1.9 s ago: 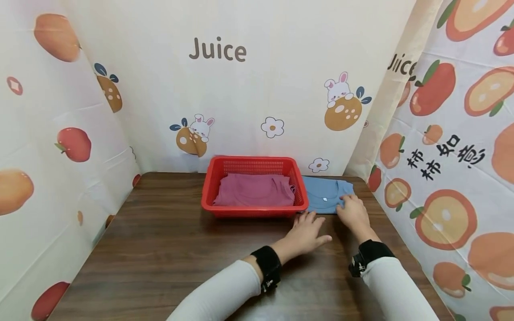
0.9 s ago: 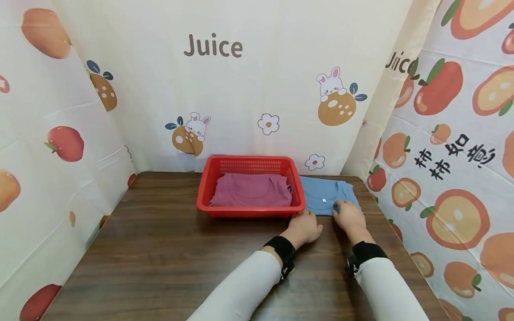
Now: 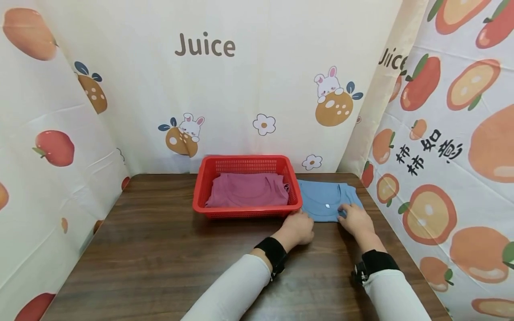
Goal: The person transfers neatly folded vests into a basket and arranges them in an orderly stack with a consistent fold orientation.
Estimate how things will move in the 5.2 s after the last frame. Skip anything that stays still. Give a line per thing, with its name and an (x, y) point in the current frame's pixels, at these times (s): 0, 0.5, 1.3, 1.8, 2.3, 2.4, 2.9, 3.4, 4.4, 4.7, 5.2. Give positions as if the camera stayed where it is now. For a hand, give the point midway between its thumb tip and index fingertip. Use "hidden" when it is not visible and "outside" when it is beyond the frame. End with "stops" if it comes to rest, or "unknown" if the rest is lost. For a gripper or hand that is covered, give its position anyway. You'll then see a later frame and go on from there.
folded blue vest: (327, 201) (328, 204) (330, 214) (331, 219) (334, 225) (334, 226) (335, 232) (335, 237) (336, 246) (335, 248) (333, 250)
left hand: (312, 232) (312, 234) (314, 251) (318, 256) (324, 266) (325, 269) (327, 278) (329, 287) (328, 302) (327, 305) (324, 308)
right hand: (341, 216) (344, 221) (351, 231) (353, 236) (357, 243) (357, 244) (360, 250) (362, 256) (362, 267) (362, 269) (358, 271)

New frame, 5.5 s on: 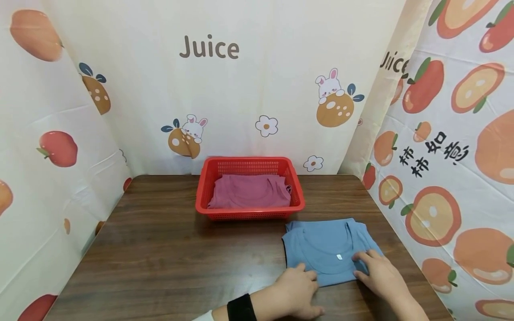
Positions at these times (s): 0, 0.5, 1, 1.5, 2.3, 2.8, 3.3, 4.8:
folded blue vest: (331, 251) (322, 250) (311, 250) (300, 251) (287, 252) (277, 251) (265, 251) (251, 252)
left hand: (322, 307) (312, 305) (301, 302) (287, 302) (269, 302) (257, 302) (243, 299) (217, 256)
right hand: (356, 271) (346, 270) (335, 271) (323, 271) (307, 272) (296, 271) (283, 270) (284, 246)

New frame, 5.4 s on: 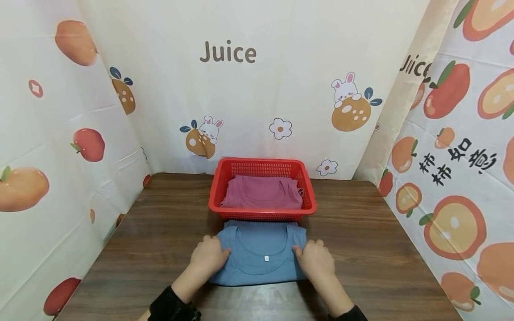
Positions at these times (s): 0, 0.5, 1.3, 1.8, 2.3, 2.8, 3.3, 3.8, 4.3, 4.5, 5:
folded blue vest: (261, 252) (261, 252) (261, 254) (262, 254) (261, 255) (263, 254) (265, 249) (265, 242) (266, 231) (266, 227) (267, 219)
left hand: (221, 249) (224, 250) (225, 252) (223, 242) (223, 245) (223, 243) (224, 238) (224, 229) (224, 220) (224, 218) (226, 210)
right hand: (304, 252) (300, 252) (295, 250) (298, 248) (298, 248) (302, 248) (307, 244) (307, 234) (308, 223) (308, 219) (307, 213)

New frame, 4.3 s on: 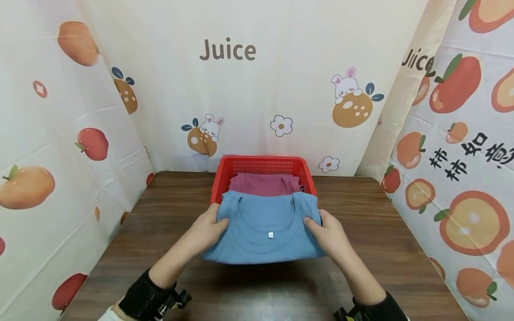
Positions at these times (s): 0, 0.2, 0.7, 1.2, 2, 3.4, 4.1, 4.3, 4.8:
folded blue vest: (267, 227) (267, 224) (268, 216) (267, 207) (265, 194) (265, 184) (265, 187) stops
left hand: (225, 217) (225, 215) (228, 207) (229, 199) (231, 187) (235, 174) (237, 175) stops
right hand: (309, 220) (308, 216) (308, 209) (307, 199) (304, 188) (298, 179) (294, 179) (292, 182) (292, 183)

